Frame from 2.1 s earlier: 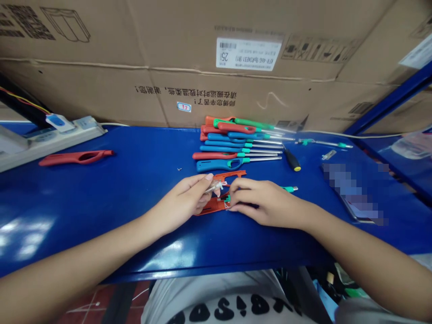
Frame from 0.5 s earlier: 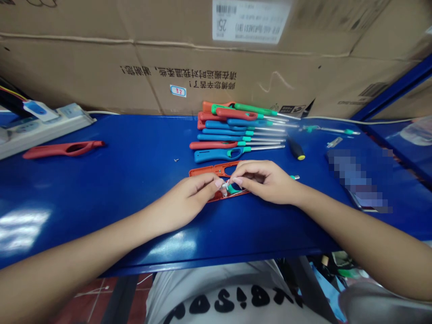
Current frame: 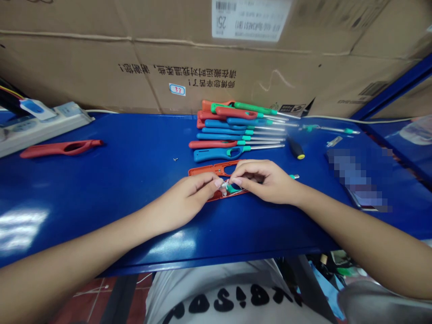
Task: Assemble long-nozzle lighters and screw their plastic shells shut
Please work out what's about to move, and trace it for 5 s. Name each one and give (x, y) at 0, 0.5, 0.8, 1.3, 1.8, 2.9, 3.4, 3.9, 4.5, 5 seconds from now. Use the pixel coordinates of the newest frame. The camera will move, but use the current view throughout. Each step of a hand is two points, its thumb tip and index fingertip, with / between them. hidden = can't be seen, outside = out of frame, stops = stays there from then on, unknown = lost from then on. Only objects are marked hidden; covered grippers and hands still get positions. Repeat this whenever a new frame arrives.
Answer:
left hand: (226, 181)/(219, 197) (227, 181)/(219, 197) (227, 181)/(219, 197) (225, 183)/(221, 197) (226, 183)/(223, 197) (227, 181)/(220, 198) (227, 180)/(223, 196) (226, 184)/(220, 192) (218, 196)/(213, 196) (213, 200)/(216, 199)
right hand: (233, 182)/(232, 186) (233, 182)/(231, 186) (232, 182)/(231, 186) (231, 182)/(232, 187) (229, 181)/(232, 187) (229, 175)/(233, 186) (229, 179)/(231, 184) (230, 179)/(231, 183) (233, 172)/(229, 174) (233, 192)/(220, 191)

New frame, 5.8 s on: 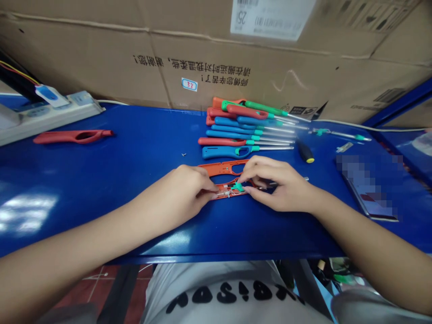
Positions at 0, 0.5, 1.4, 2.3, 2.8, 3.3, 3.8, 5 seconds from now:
orange long-nozzle lighter body: (234, 189) (234, 189) (241, 187) (239, 187) (237, 187) (236, 186) (234, 185) (239, 172)
orange half-shell cover: (224, 168) (224, 168) (226, 168) (230, 169) (231, 177) (231, 181) (230, 183) (236, 174)
left hand: (220, 194)/(223, 196) (217, 191)/(220, 194) (222, 195)/(242, 192) (217, 177)/(222, 172) (219, 186)/(223, 183) (219, 188)/(222, 186) (219, 190)/(221, 187) (227, 182)/(229, 166)
right hand: (248, 190)/(239, 186) (248, 190)/(247, 191) (256, 171)/(245, 170) (255, 188)/(239, 158) (251, 187)/(238, 171) (244, 191)/(235, 176) (243, 193)/(238, 178) (252, 174)/(247, 170)

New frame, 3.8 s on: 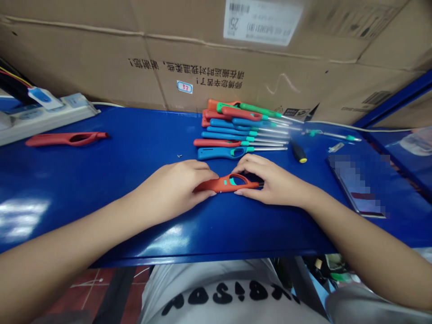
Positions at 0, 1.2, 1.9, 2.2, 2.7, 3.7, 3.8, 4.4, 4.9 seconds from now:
orange long-nozzle lighter body: (228, 185) (232, 173) (229, 182) (231, 176) (227, 171) (228, 180) (228, 180) (234, 184) (234, 189)
orange half-shell cover: (225, 184) (231, 175) (229, 182) (230, 176) (226, 172) (226, 179) (226, 179) (230, 183) (230, 188)
black and yellow screwdriver: (298, 152) (298, 152) (298, 152) (298, 152) (298, 152) (298, 152) (298, 152) (299, 148) (330, 110)
left hand: (214, 191)/(216, 187) (222, 183)/(223, 167) (227, 190)/(220, 186) (222, 186)/(220, 181) (218, 178)/(217, 170) (225, 186)/(211, 194) (225, 187)/(214, 192) (216, 186)/(219, 179) (206, 193)/(211, 190)
right hand: (238, 193)/(232, 179) (246, 174)/(242, 171) (239, 186)/(229, 180) (248, 181)/(239, 176) (253, 173)/(250, 150) (245, 184)/(240, 181) (243, 185)/(241, 182) (293, 154)/(300, 145) (335, 107)/(326, 109)

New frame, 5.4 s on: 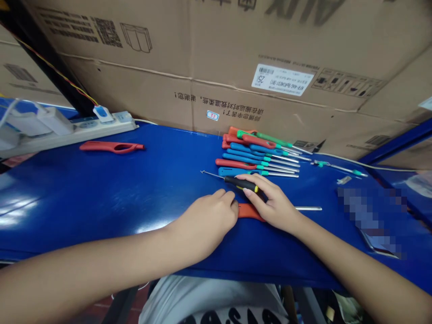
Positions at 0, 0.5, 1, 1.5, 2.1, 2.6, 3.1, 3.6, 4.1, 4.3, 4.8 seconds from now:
orange long-nozzle lighter body: (248, 212) (259, 210) (265, 208) (265, 208) (265, 208) (264, 209) stops
orange half-shell cover: (247, 212) (256, 209) stops
black and yellow screwdriver: (241, 184) (279, 166) (308, 171) (315, 176) (323, 190) (302, 170) (286, 172) (280, 175) (281, 180) (286, 182) (289, 183)
small metal screw: (203, 171) (224, 153) (238, 176) (244, 185) (251, 215) (252, 218) hidden hidden hidden hidden hidden
left hand: (228, 214)/(230, 215) (248, 215)/(247, 204) (247, 180)/(245, 178) (249, 188)/(251, 188) (254, 219)/(255, 222) (257, 225)/(256, 226) (239, 219)/(249, 201) (239, 215)/(241, 212) (240, 216)/(244, 212) stops
right hand: (245, 191)/(236, 179) (295, 166)/(282, 159) (320, 166)/(306, 165) (322, 164)/(310, 170) (313, 182)/(298, 172) (278, 184)/(284, 139) (261, 183)/(272, 147) (261, 191)/(265, 148) (265, 192)/(262, 152) (261, 193)/(264, 158) (270, 188)/(261, 156)

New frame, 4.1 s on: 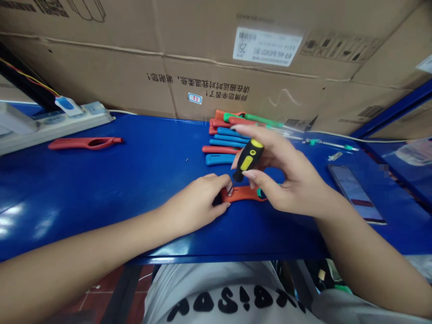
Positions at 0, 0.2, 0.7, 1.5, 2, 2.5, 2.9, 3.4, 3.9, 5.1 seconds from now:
black and yellow screwdriver: (248, 159) (250, 159) (250, 160) (252, 162) (252, 158) (253, 160) (253, 156) (261, 169) (251, 165) (260, 161)
left hand: (228, 202)/(231, 198) (229, 201)/(232, 197) (230, 201)/(231, 199) (234, 203)/(234, 199) stops
right hand: (246, 175)/(235, 130) (240, 177)/(237, 137) (248, 170)/(234, 134) (257, 162)/(238, 135) (245, 165)/(237, 136) (263, 155)/(240, 134) (255, 160)/(239, 126) (245, 179)/(240, 153) (264, 161)/(236, 147) (254, 162)/(243, 137)

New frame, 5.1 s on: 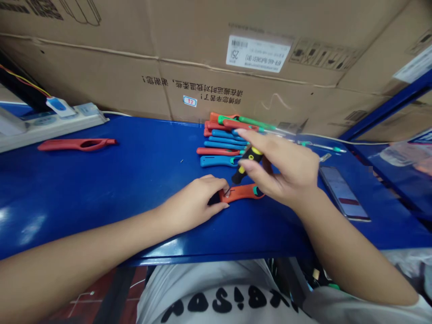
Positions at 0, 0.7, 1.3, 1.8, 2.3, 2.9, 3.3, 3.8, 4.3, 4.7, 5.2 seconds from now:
black and yellow screwdriver: (248, 162) (240, 168) (244, 165) (241, 160) (234, 169) (236, 160) (238, 168) (241, 171) (244, 167) (247, 167) (243, 163)
right hand: (243, 162)/(233, 139) (247, 162)/(225, 149) (238, 167)/(227, 154) (251, 155)/(223, 135) (232, 170)/(217, 160) (248, 160)/(219, 144) (247, 162)/(224, 158) (249, 169)/(228, 167) (246, 166)/(231, 159) (241, 172)/(232, 164) (241, 168)/(226, 152)

